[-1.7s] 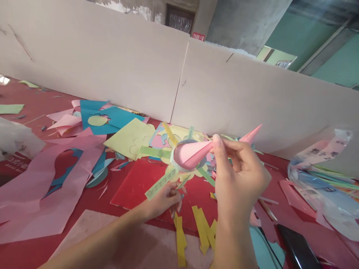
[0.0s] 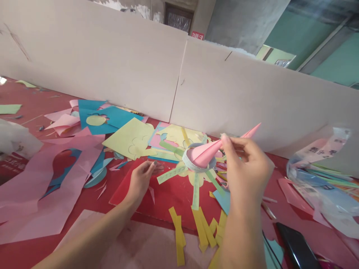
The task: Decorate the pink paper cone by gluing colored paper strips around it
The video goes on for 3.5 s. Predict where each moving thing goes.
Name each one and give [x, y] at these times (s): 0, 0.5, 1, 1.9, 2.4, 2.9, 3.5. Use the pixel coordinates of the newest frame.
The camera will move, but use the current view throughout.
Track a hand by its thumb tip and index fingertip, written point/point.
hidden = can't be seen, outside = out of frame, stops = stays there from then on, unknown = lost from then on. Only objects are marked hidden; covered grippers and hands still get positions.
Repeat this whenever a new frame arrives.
pink paper cone with green and yellow strips: [202, 155] [200, 160] [201, 158] [180, 164] [187, 164] [190, 157] [185, 157]
left hand: [158, 161]/[159, 166] [147, 157]/[150, 159] [170, 175]/[167, 181] [167, 167]/[160, 180] [169, 170]/[167, 181] [173, 179]/[173, 181] [158, 165]/[158, 171]
right hand: [226, 136]/[224, 141] [216, 139]/[218, 145] [220, 138]/[220, 144] [187, 147]/[188, 154] [200, 145]/[202, 150] [204, 143]/[204, 146] [198, 144]/[197, 145]

